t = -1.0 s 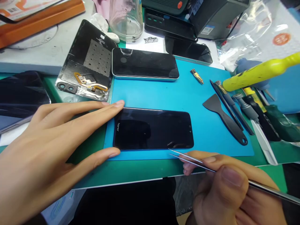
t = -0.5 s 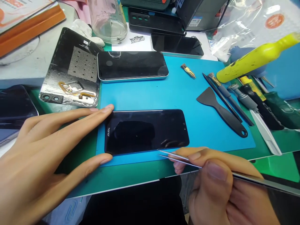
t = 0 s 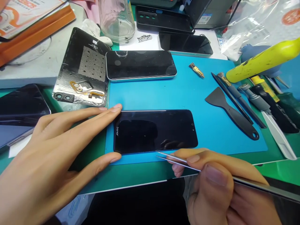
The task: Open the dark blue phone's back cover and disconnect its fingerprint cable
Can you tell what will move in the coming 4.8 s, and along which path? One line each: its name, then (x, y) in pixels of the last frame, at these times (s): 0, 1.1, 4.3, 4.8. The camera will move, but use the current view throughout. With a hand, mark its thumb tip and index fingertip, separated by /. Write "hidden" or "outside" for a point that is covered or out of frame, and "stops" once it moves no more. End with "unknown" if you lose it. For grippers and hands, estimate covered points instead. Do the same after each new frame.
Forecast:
metal tweezers: (224, 176) (206, 174) (242, 168) (207, 169)
right hand: (208, 157)/(190, 165) (187, 154)/(170, 164) (215, 152)/(208, 154) (183, 160)/(179, 157)

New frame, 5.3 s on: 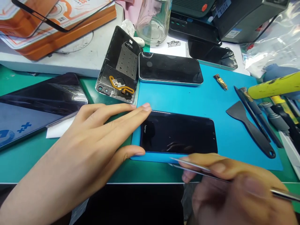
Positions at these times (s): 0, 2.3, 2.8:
dark blue Honor phone: (179, 133) (194, 136) (192, 136)
metal tweezers: (232, 179) (239, 206) (237, 207)
left hand: (139, 145)/(153, 107) (158, 164)/(162, 121) (159, 165)/(162, 122)
right hand: (247, 165)/(222, 174) (209, 186)/(201, 186) (188, 192)/(173, 172)

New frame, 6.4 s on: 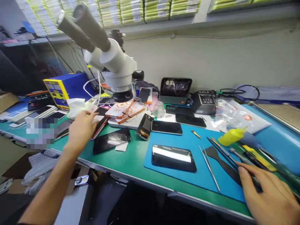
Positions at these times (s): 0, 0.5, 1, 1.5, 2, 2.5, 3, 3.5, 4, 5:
white cleaning cloth: (97, 118) (152, 150) (161, 161) (172, 164) (170, 163) (173, 166) (169, 166) (162, 164) (167, 165) (172, 172)
left hand: (105, 120)/(100, 114) (153, 152)/(151, 148) (163, 167)/(168, 170) (174, 168)/(174, 168) (174, 169)/(174, 170) (176, 169)/(178, 169) (173, 170)/(177, 170) (168, 169)/(171, 170) (174, 168)/(176, 173) (176, 168)/(177, 176)
right hand: (242, 173)/(237, 166) (225, 172)/(219, 162) (191, 171)/(185, 163) (189, 171)/(184, 163) (189, 171)/(183, 163) (189, 171)/(183, 163) (189, 171)/(183, 163) (189, 171)/(184, 163) (190, 171)/(184, 164) (191, 171)/(185, 165)

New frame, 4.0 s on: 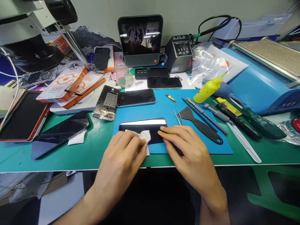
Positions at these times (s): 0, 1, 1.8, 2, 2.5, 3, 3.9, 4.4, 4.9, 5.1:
white cleaning cloth: (142, 137) (150, 142) (146, 141) (154, 140) (148, 140) (130, 142) (128, 142) (125, 142) (128, 140) (127, 140)
left hand: (146, 141)/(148, 146) (149, 140)/(150, 148) (148, 139)/(149, 148) (150, 138)/(151, 148) (149, 138)/(150, 147) (131, 142)/(133, 150) (130, 141)/(132, 149) (127, 141)/(130, 149) stops

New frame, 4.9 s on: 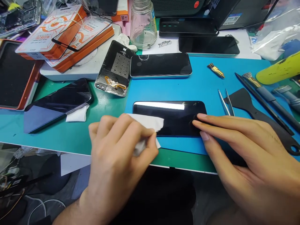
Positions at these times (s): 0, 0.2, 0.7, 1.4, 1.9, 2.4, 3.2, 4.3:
white cleaning cloth: (146, 128) (146, 128) (130, 130) (128, 131) (160, 128) (162, 129) (152, 131) (99, 109)
left hand: (145, 128)/(149, 140) (143, 129)/(147, 141) (135, 131)/(139, 141) (125, 131)/(132, 141) (162, 129)/(166, 140) (162, 131)/(164, 139) (148, 132)/(150, 143) (118, 124)/(128, 104)
right hand: (202, 133)/(196, 125) (202, 132)/(195, 125) (201, 131)/(194, 124) (202, 133)/(195, 126) (205, 133)/(197, 124) (205, 134)/(198, 125) (208, 135)/(200, 125) (279, 115)/(256, 115)

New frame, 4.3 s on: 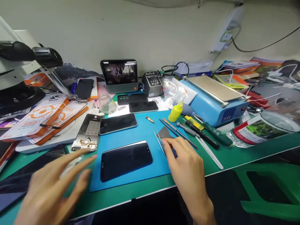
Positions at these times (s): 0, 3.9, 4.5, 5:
metal tweezers: (161, 144) (166, 160) (152, 184) (156, 183)
left hand: (87, 174)/(94, 155) (128, 193)/(132, 157) (120, 185)/(129, 159) (119, 184)/(130, 159)
right hand: (163, 140)/(162, 141) (143, 161)/(147, 160) (131, 183)/(132, 182) (141, 177)/(133, 186)

